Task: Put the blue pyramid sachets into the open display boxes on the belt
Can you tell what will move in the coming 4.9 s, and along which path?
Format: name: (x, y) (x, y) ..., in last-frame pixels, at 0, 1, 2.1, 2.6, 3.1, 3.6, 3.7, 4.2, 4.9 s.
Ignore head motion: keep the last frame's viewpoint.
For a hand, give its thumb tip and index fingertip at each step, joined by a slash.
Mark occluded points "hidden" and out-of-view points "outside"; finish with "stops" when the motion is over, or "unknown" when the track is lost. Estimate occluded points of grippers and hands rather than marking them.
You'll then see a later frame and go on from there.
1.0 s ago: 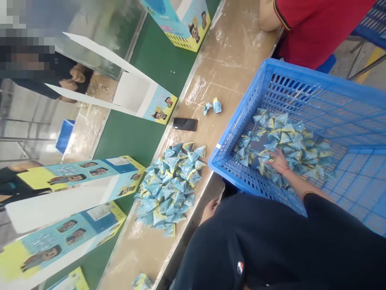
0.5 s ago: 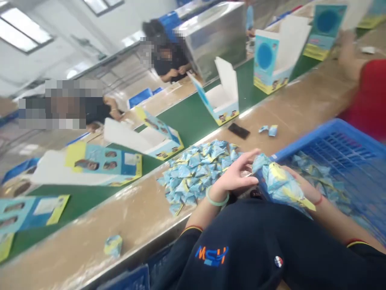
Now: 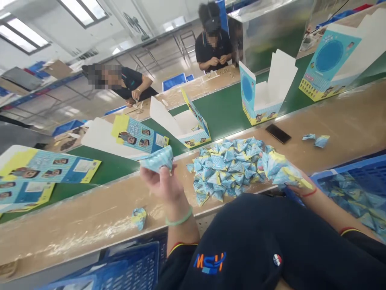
handful of blue pyramid sachets: (282, 170) (267, 155) (274, 146) (264, 146) (264, 151) (264, 154) (263, 153) (273, 149) (278, 138)
blue pyramid sachet: hidden hidden hidden hidden hidden (252, 149) (251, 150) (206, 140) hidden
left hand: (178, 165)/(167, 157) (263, 154)/(262, 139) (242, 158)/(235, 143) (230, 138)/(223, 132) (249, 156)/(239, 139) (255, 151)/(251, 148) (252, 151)/(248, 146) (215, 145)/(209, 142) (240, 162)/(238, 157)
right hand: (277, 166)/(264, 155) (270, 159)/(256, 146) (276, 143)/(268, 139) (267, 141)/(261, 138) (264, 145)/(256, 140) (262, 156)/(251, 139) (262, 156)/(251, 139) (273, 146)/(273, 141) (267, 129)/(266, 134)

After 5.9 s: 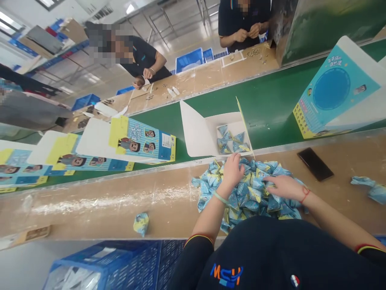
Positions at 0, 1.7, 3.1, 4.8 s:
handful of blue pyramid sachets: (270, 185) (382, 154) hidden hidden
left hand: (241, 165)/(242, 155) (292, 149)/(296, 136) (253, 201)/(255, 197) (312, 273)/(303, 262)
right hand: (268, 187)/(265, 181) (340, 142)/(341, 131) outside (316, 234)/(317, 230)

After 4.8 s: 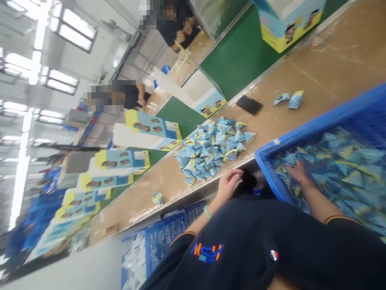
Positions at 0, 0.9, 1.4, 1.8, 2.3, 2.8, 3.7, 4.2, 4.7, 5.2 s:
handful of blue pyramid sachets: (292, 161) (312, 149) (227, 136) (224, 126) (212, 131) hidden hidden hidden hidden hidden
blue pyramid sachet: hidden (182, 138) (155, 152) (179, 135) hidden hidden hidden hidden hidden hidden
blue pyramid sachet: hidden hidden hidden hidden hidden hidden (222, 125) (213, 133) (216, 119) (214, 120)
left hand: (239, 174)/(240, 173) (168, 136)/(167, 128) (146, 152)/(141, 146) (178, 137)/(176, 128) (196, 131)/(195, 121) (159, 132)/(166, 130) (194, 141)/(188, 133) (184, 139)/(183, 133) (182, 144)/(180, 138) (219, 149)/(217, 137)
right hand: (283, 163)/(286, 161) (290, 158)/(289, 133) (215, 148)/(220, 128) (214, 137)/(219, 125) (210, 143)/(212, 131) (216, 141)/(218, 134) (216, 128)/(223, 121) (210, 127)/(214, 129) (212, 123)/(210, 119) (210, 116)/(218, 116)

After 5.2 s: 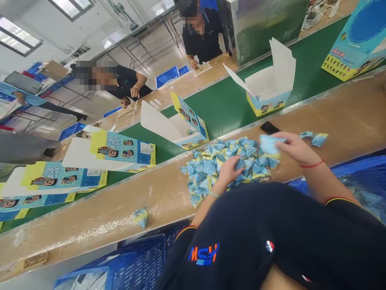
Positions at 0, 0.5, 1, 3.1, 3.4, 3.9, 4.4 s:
blue pyramid sachet: (271, 145) (242, 152) (262, 136) hidden hidden hidden hidden
handful of blue pyramid sachets: hidden hidden hidden (301, 191) outside (271, 164) (262, 158)
left hand: (243, 169)/(242, 157) (246, 159)/(240, 147) (209, 155)/(200, 149) (239, 150)/(234, 148) (255, 148)/(251, 147) (272, 165)/(276, 149) (176, 168)/(169, 161)
right hand: (274, 142)/(270, 141) (246, 154)/(248, 153) (276, 133)/(277, 139) (293, 185)/(295, 187) (376, 183)/outside (265, 168)/(264, 155) (259, 157)/(261, 150)

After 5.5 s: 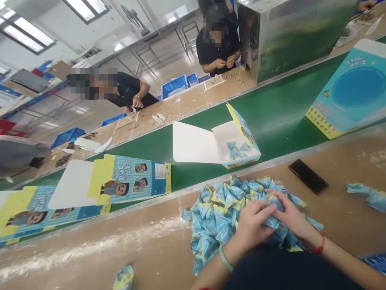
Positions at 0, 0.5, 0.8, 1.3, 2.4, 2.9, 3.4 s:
handful of blue pyramid sachets: (274, 208) (275, 188) (272, 185) (273, 179) (287, 178) (274, 186) (262, 194)
blue pyramid sachet: hidden (230, 206) (240, 204) (252, 206) (198, 200) (218, 190) hidden
left hand: (280, 224)/(278, 206) (215, 204)/(215, 197) (242, 210)/(242, 201) (255, 220)/(254, 210) (206, 208)/(198, 203) (219, 198)/(211, 192) unknown
right hand: (265, 207)/(265, 198) (273, 186)/(278, 184) (271, 185)/(274, 179) (270, 185)/(274, 174) (282, 183)/(279, 171) unknown

